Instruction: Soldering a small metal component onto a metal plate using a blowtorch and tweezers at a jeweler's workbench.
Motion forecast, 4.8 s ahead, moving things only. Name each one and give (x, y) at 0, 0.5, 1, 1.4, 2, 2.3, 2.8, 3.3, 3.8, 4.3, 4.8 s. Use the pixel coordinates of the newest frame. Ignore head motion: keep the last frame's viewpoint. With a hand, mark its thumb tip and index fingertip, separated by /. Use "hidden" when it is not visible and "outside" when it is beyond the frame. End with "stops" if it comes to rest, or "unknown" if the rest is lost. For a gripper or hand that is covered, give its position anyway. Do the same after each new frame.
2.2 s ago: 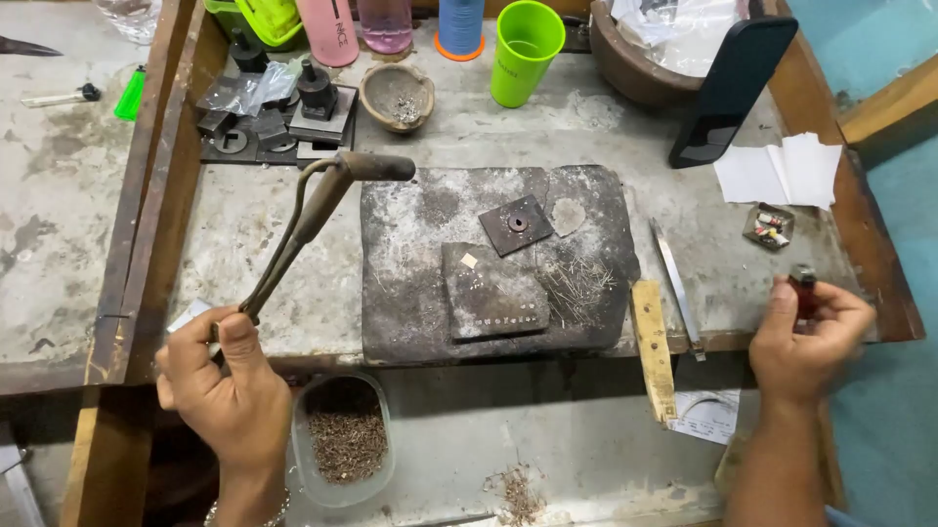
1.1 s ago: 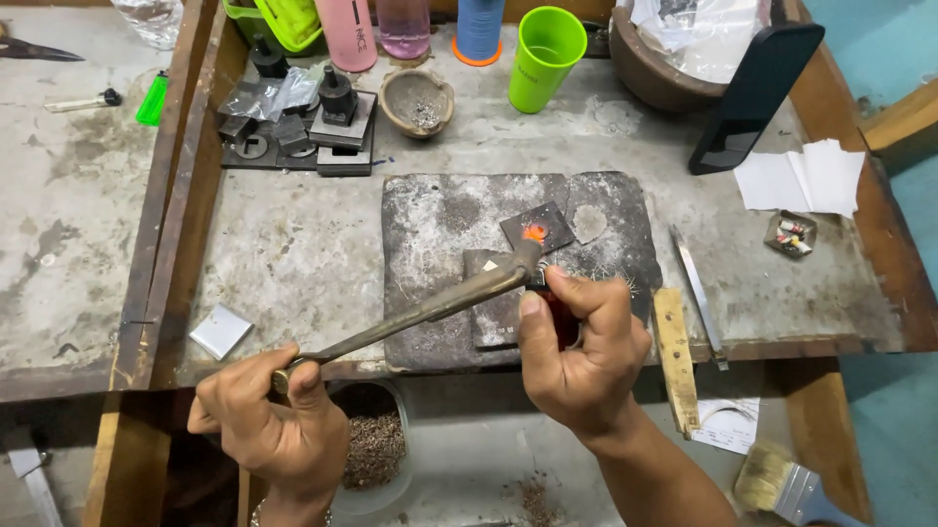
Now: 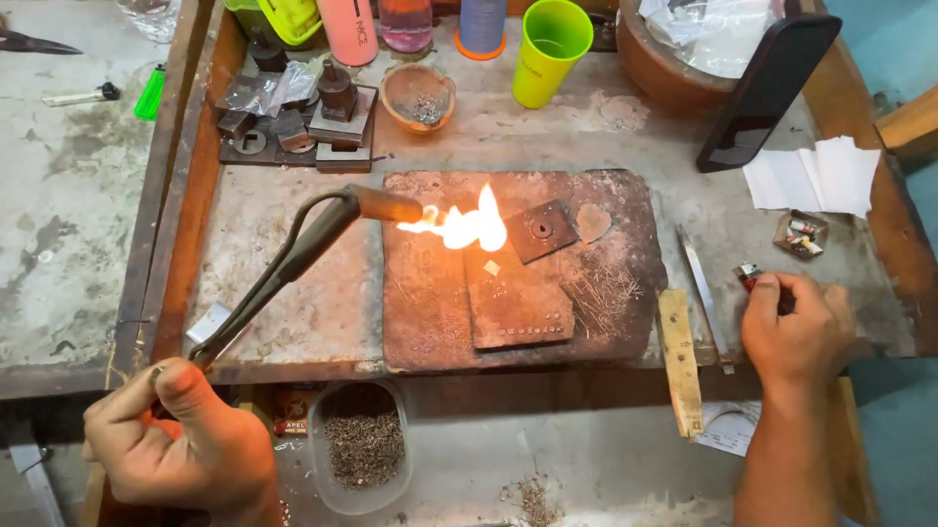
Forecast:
brass blowtorch: (296, 261) (264, 266) (260, 275) (250, 271) (205, 259) (196, 259) (174, 263) (154, 263) (124, 266) (122, 265) (144, 253)
steel tweezers: (703, 294) (698, 283) (722, 283) (797, 312) (768, 312) (747, 311) (732, 312) (744, 316) (581, 339) (557, 320) (538, 311)
left hand: (164, 369)/(171, 385) (139, 380)/(157, 377) (142, 382)/(158, 379) (150, 375)/(163, 379) (137, 368)/(160, 388) (130, 372)/(151, 384) (113, 374)/(142, 384) (102, 378)/(136, 388) (100, 385)/(120, 399) (110, 377)/(127, 395) (120, 368)/(159, 395)
right hand: (773, 279)/(771, 281) (706, 320)/(728, 307) (736, 307)/(757, 310) (840, 319)/(854, 317) (772, 310)/(787, 316) (758, 317)/(745, 308) (726, 308)/(742, 311) (736, 314)/(749, 310) (601, 350)/(620, 356) (588, 350)/(614, 356) (584, 366)/(605, 362)

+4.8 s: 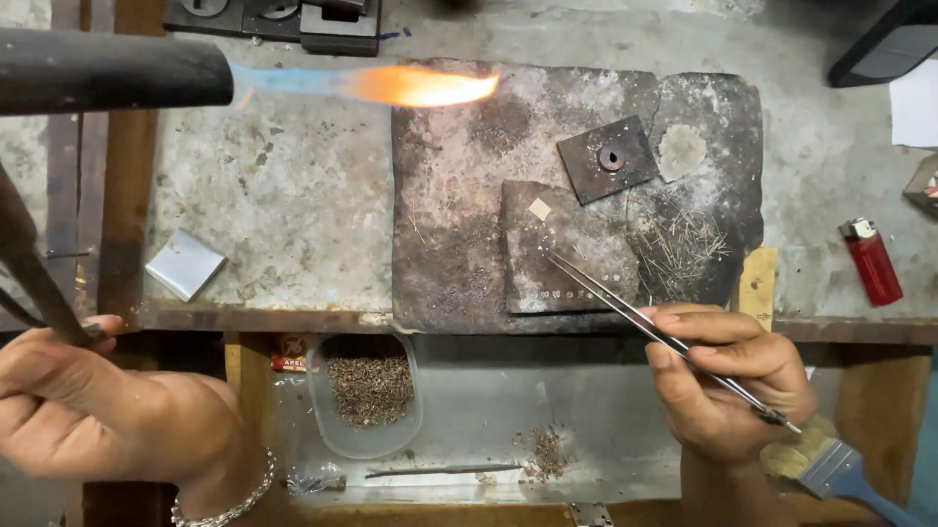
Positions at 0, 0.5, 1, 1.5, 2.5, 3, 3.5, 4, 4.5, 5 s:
brass blowtorch: (29, 168) (120, 69) (134, 72) (94, 178) (177, 222) (244, 279) (298, 324) (334, 324) (349, 315) (365, 320)
steel tweezers: (670, 341) (669, 340) (664, 339) (660, 351) (662, 354) (748, 322) (742, 334) (725, 337) (719, 348) (714, 346)
left hand: (12, 352)/(99, 367) (24, 348)/(107, 362) (41, 346)/(67, 323) (47, 349)/(127, 334) (62, 363)/(120, 350) unknown
right hand: (656, 351)/(691, 356) (656, 352)/(697, 355) (648, 347)/(684, 350) (647, 363)/(683, 367) (648, 368)/(673, 361) (704, 314)/(771, 321) (699, 325)/(762, 330) (685, 328)/(741, 334) (683, 342)/(741, 348) (680, 341)/(735, 347)

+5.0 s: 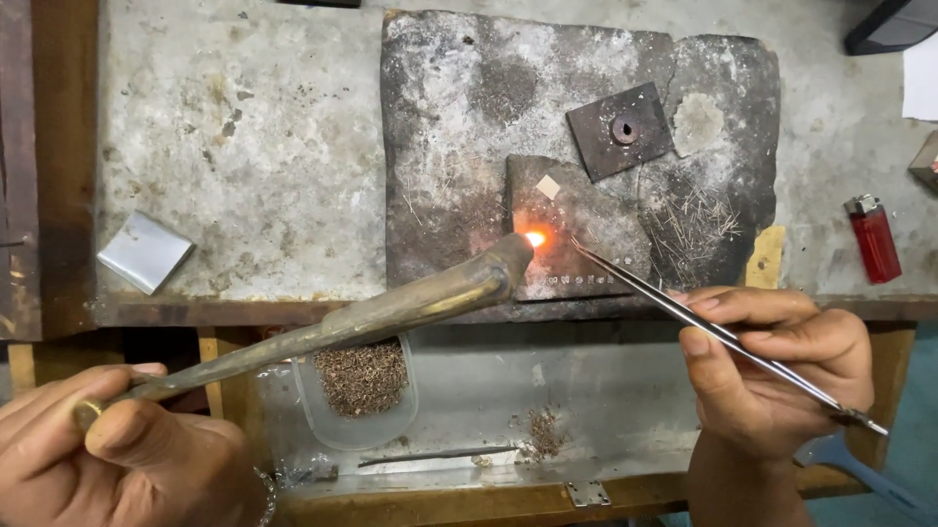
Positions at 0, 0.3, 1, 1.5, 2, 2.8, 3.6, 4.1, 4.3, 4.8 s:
brass blowtorch: (352, 322) (365, 317) (392, 316) (393, 307) (400, 308) (392, 314) (397, 321) (379, 327) (384, 328) (385, 334)
steel tweezers: (727, 340) (719, 341) (688, 344) (679, 353) (668, 342) (659, 330) (651, 327) stops
left hand: (109, 410)/(112, 379) (130, 414)/(119, 383) (151, 396)/(187, 380) (163, 394)/(167, 371) (184, 385)/(168, 378) (159, 381)/(174, 364) (157, 381)/(182, 365) (134, 396)/(140, 375) stops
right hand: (690, 334)/(751, 341) (680, 336)/(738, 340) (686, 356)/(732, 363) (685, 372)/(728, 380) (668, 355)/(712, 364) (655, 341)/(696, 344) (649, 339)/(688, 347) stops

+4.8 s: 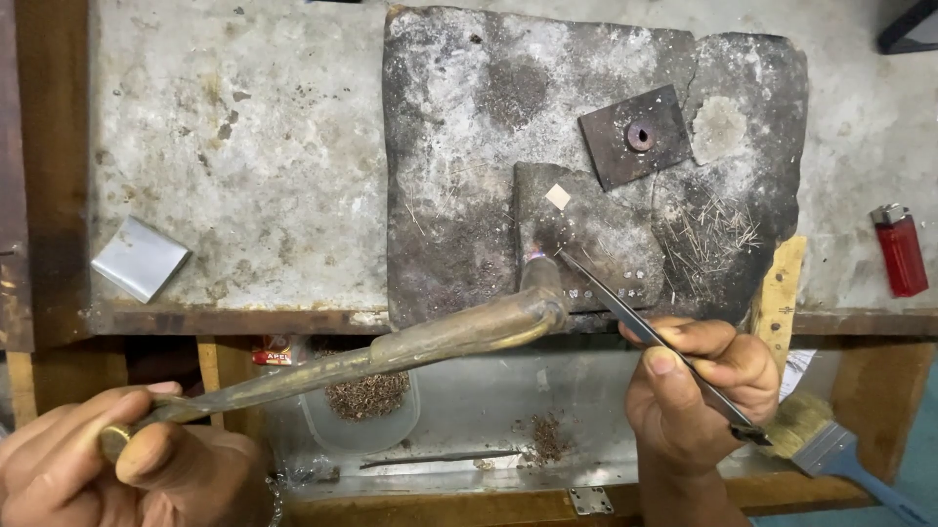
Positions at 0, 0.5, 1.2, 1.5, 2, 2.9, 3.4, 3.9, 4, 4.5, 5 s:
brass blowtorch: (387, 353) (388, 355) (399, 348) (388, 348) (396, 347) (405, 339) (398, 338) (388, 349) stops
left hand: (127, 431)/(128, 400) (118, 424)/(130, 403) (149, 414)/(169, 395) (137, 423)/(126, 400) (135, 413)/(167, 397) (166, 411)/(157, 391) (152, 411)/(169, 389) (139, 412)/(150, 392) (136, 413)/(147, 390) (146, 414)/(163, 389) (141, 415)/(164, 388)

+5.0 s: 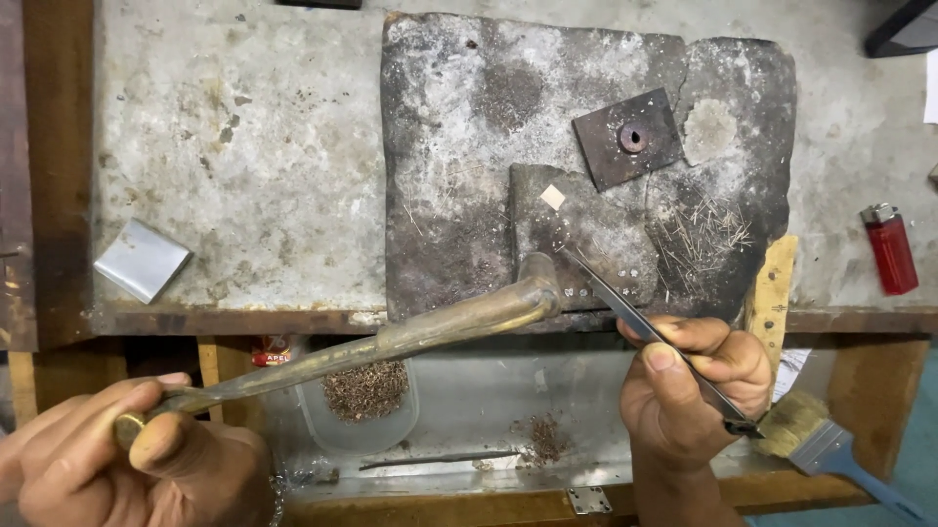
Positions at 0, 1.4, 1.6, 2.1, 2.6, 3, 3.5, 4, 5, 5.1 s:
brass blowtorch: (387, 343) outside outside outside outside outside outside outside (51, 287) (40, 288)
left hand: (145, 410)/(167, 386) outside/(66, 405) outside/(74, 392) outside/(19, 422) outside/(22, 429) outside/(13, 425) outside/(7, 420) outside/(11, 426) outside/(78, 416) outside/(71, 417)

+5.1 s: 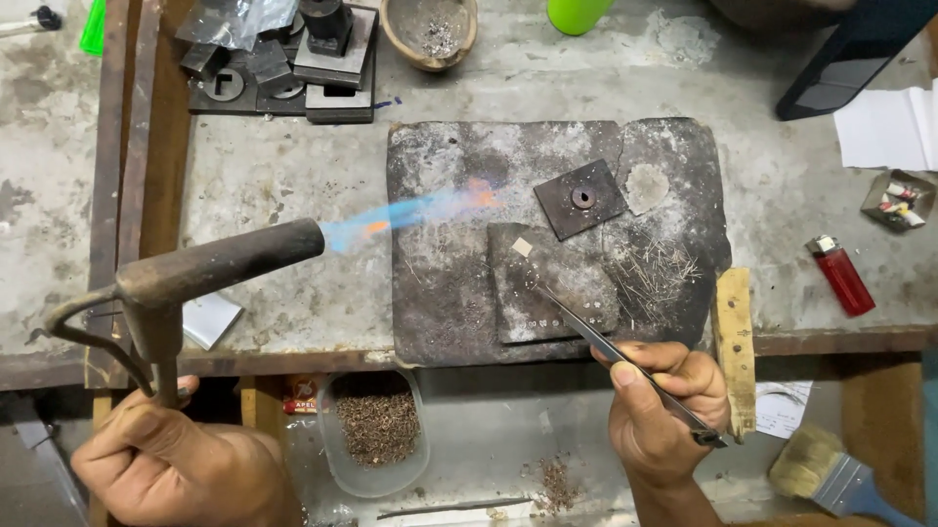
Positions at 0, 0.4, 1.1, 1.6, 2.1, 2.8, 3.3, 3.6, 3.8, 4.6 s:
brass blowtorch: (155, 325) (138, 332) (111, 329) (152, 333) (275, 338) (328, 338) (372, 340) (372, 342) (378, 341) (386, 341)
left hand: (126, 412)/(160, 424) (110, 421)/(153, 434) (87, 428)/(134, 441) (86, 439)/(124, 431) (116, 445)/(138, 425) (153, 427)/(159, 416) (194, 404)/(190, 409) (203, 406)/(196, 409) (208, 407)/(198, 406) (218, 403)/(204, 407)

